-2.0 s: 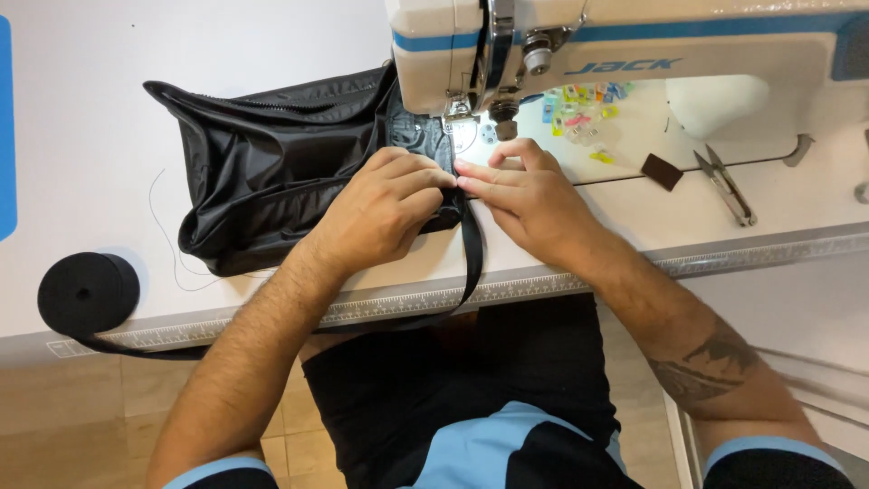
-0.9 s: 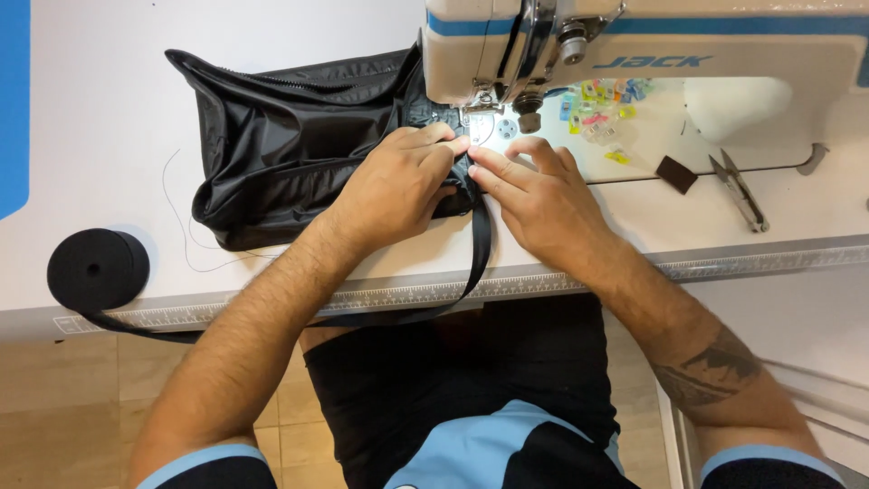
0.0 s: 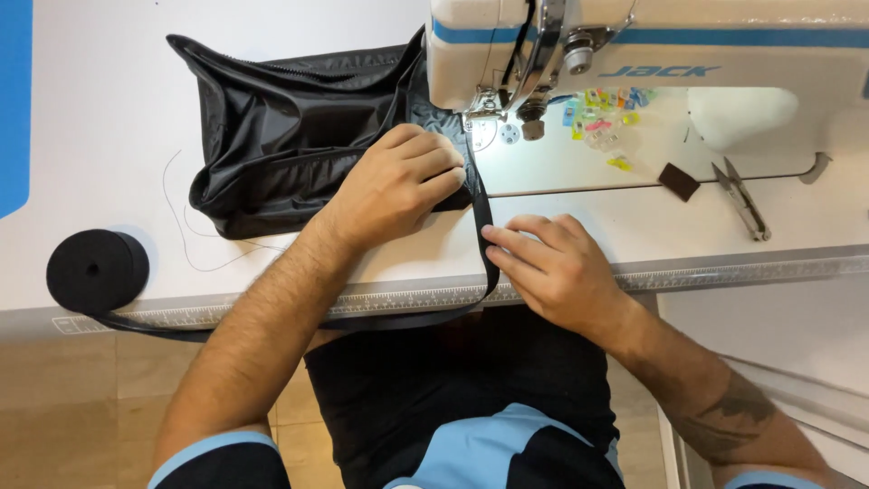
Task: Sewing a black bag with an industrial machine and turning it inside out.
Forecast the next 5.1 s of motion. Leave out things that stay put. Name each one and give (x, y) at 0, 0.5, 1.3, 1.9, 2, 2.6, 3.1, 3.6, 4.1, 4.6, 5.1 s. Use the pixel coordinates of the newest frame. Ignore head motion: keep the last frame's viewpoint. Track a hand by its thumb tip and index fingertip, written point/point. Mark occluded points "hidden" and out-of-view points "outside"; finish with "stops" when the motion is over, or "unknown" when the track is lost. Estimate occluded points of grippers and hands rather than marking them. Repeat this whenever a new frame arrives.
black nylon bag: (315, 139) (315, 139) (313, 137) (313, 129) (310, 124) (312, 114) (307, 101) stops
black binding tape on a roll: (486, 238) (479, 237) (480, 244) (481, 238) (478, 234) (477, 231) (473, 222) (472, 214) (464, 211) (461, 216) (454, 216)
left hand: (465, 179)/(461, 179) (465, 178)/(455, 191) (461, 169)/(453, 181) (457, 177)/(452, 176) (451, 173)/(444, 172) (449, 170)/(448, 164) (447, 154)/(444, 151) (449, 143)/(447, 137) (449, 145)/(444, 139) (451, 135)/(436, 137) (454, 136)/(445, 140)
right hand: (497, 264)/(485, 254) (507, 211)/(492, 198) (491, 218)/(473, 195) (494, 209)/(469, 180) (491, 206)/(465, 179) (491, 195)/(464, 167) (487, 191)/(466, 164) (488, 193)/(473, 181) (494, 187)/(476, 179) (471, 198)/(466, 195) (476, 199)/(459, 194)

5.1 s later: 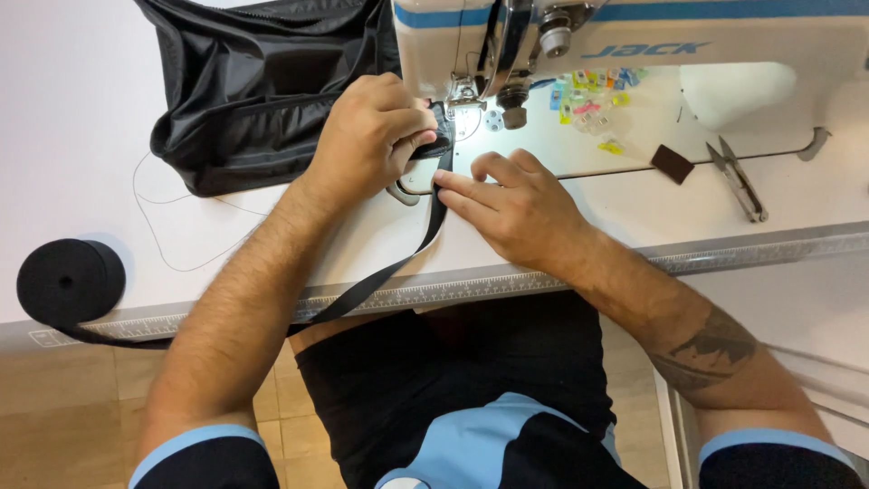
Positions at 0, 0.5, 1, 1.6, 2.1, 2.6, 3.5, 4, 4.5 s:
black nylon bag: (276, 92) (276, 93) (276, 92) (275, 92) (272, 94) (266, 96) (268, 150) (263, 139) (263, 138)
black binding tape on a roll: (437, 211) (432, 207) (432, 206) (426, 202) (421, 198) (446, 199) (425, 228) (402, 200) (429, 207)
left hand: (436, 125)/(426, 129) (447, 161)/(425, 132) (436, 155)/(425, 138) (436, 145)/(423, 133) (435, 139)/(421, 129) (419, 131)/(431, 121) (443, 122)/(428, 117) (434, 136)/(423, 126) (437, 124)/(429, 124)
right hand: (460, 192)/(442, 187) (472, 183)/(449, 156) (477, 181)/(449, 156) (480, 179)/(449, 147) (480, 177)/(449, 146) (476, 185)/(448, 172) (433, 221)/(432, 201) (462, 185)/(438, 157) (474, 187)/(454, 153)

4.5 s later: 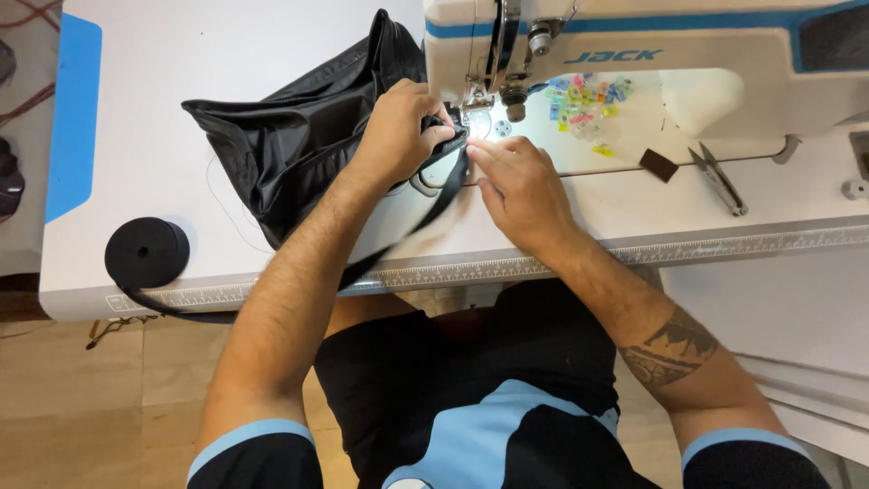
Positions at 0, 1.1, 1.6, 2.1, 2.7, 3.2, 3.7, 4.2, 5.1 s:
black nylon bag: (315, 136) (314, 130) (312, 133) (311, 134) (310, 129) (309, 128) (307, 133) (308, 144) (356, 215)
black binding tape on a roll: (445, 197) (436, 194) (403, 190) (393, 191) (419, 167) (420, 166) (420, 168) (430, 168) (449, 233)
left hand: (454, 130)/(447, 130) (456, 141)/(441, 129) (440, 138)/(444, 132) (457, 152)/(444, 132) (446, 159)/(440, 130) (449, 160)/(442, 131) (448, 158)/(442, 131) (456, 156)/(443, 132) (436, 113)/(425, 113)
right hand: (484, 178)/(467, 148) (478, 184)/(451, 167) (483, 176)/(456, 152) (488, 180)/(450, 163) (478, 178)/(456, 154) (484, 176)/(453, 154) (473, 181)/(452, 151) (475, 181)/(453, 146) (486, 181)/(466, 173)

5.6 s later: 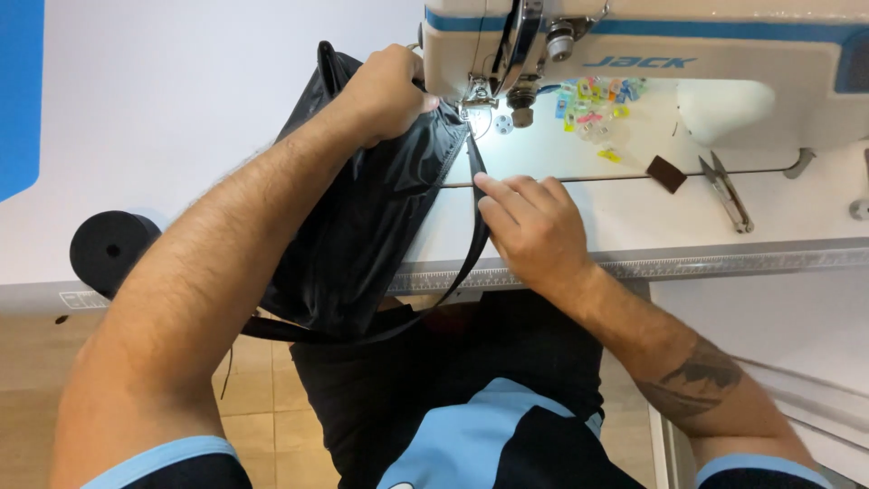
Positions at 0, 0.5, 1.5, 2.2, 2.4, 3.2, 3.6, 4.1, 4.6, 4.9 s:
black nylon bag: (360, 204) (361, 205) (351, 210) (331, 167) (328, 153) (328, 159) (328, 166) (344, 205) (367, 233) (375, 233)
black binding tape on a roll: (481, 217) (466, 217) (453, 211) (473, 217) (477, 221) (462, 226) (459, 227) (460, 229) (487, 201) (495, 190)
left hand: (431, 99)/(426, 81) (428, 99)/(427, 85) (471, 151)/(439, 107) (450, 150)/(457, 80) (449, 149)/(458, 79) (452, 149)/(460, 69) (453, 146)/(460, 67) (463, 142)/(441, 95) (465, 133)/(433, 112) (447, 126)/(432, 109)
right hand: (490, 198)/(489, 211) (477, 216)/(471, 221) (491, 188)/(473, 160) (476, 169)/(463, 139) (470, 174)/(460, 137) (462, 188)/(455, 139) (462, 187)/(456, 136) (469, 187)/(460, 139) (457, 213)/(475, 168) (504, 199)/(501, 187)

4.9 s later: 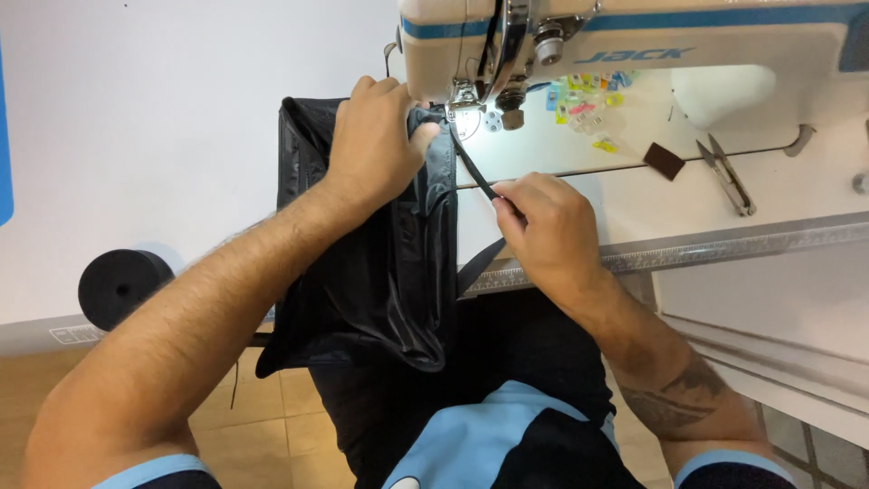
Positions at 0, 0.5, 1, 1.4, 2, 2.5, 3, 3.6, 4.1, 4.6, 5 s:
black nylon bag: (369, 244) (368, 234) (365, 233) (367, 234) (368, 234) (371, 235) (370, 239) (376, 234) (377, 225) stops
black binding tape on a roll: (489, 193) (474, 229) (465, 238) (467, 250) (461, 243) (462, 235) (465, 245) (472, 240) (473, 236) (472, 240) (460, 233)
left hand: (435, 128)/(417, 112) (420, 107)/(415, 112) (420, 109)/(415, 110) (434, 121)/(419, 106) (456, 166)/(425, 101) (437, 152)/(422, 113) (430, 134)/(421, 108) (431, 120)/(413, 96) (444, 262)/(440, 208) (427, 240)/(452, 187) (429, 241)/(450, 212)
right hand: (499, 201)/(495, 189) (471, 210)/(470, 203) (468, 247)/(459, 226) (472, 273)/(463, 269) (479, 289)/(450, 278) (476, 194)/(453, 172) (481, 194)/(454, 173) (475, 192)/(453, 158) (488, 275)/(475, 254) (492, 281)/(472, 271) (490, 281)/(472, 266)

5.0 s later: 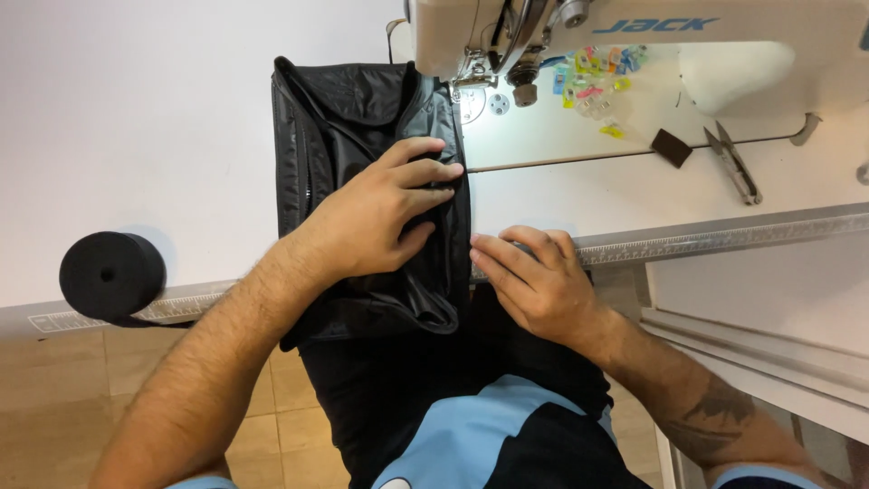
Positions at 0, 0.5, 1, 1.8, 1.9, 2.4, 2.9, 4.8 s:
black nylon bag: (373, 204) (371, 196) (372, 195) (371, 172) (373, 176) (377, 172) (376, 163) (374, 148)
black binding tape on a roll: (463, 217) (463, 214) (465, 204) (471, 200) (473, 205) (473, 203) (472, 198) (477, 192)
left hand: (430, 225)/(452, 195) (430, 224)/(446, 190) (431, 216)/(447, 180) (438, 217)/(434, 178) (433, 222)/(434, 184) (426, 209)/(438, 183) (426, 200)/(443, 171) (436, 170)/(443, 151)
right hand: (493, 266)/(474, 251) (480, 199)/(456, 168) (480, 187)/(453, 157) (488, 190)/(465, 160) (490, 189)/(467, 159) (486, 191)/(458, 162) (506, 177)/(483, 147) (547, 186)/(545, 150)

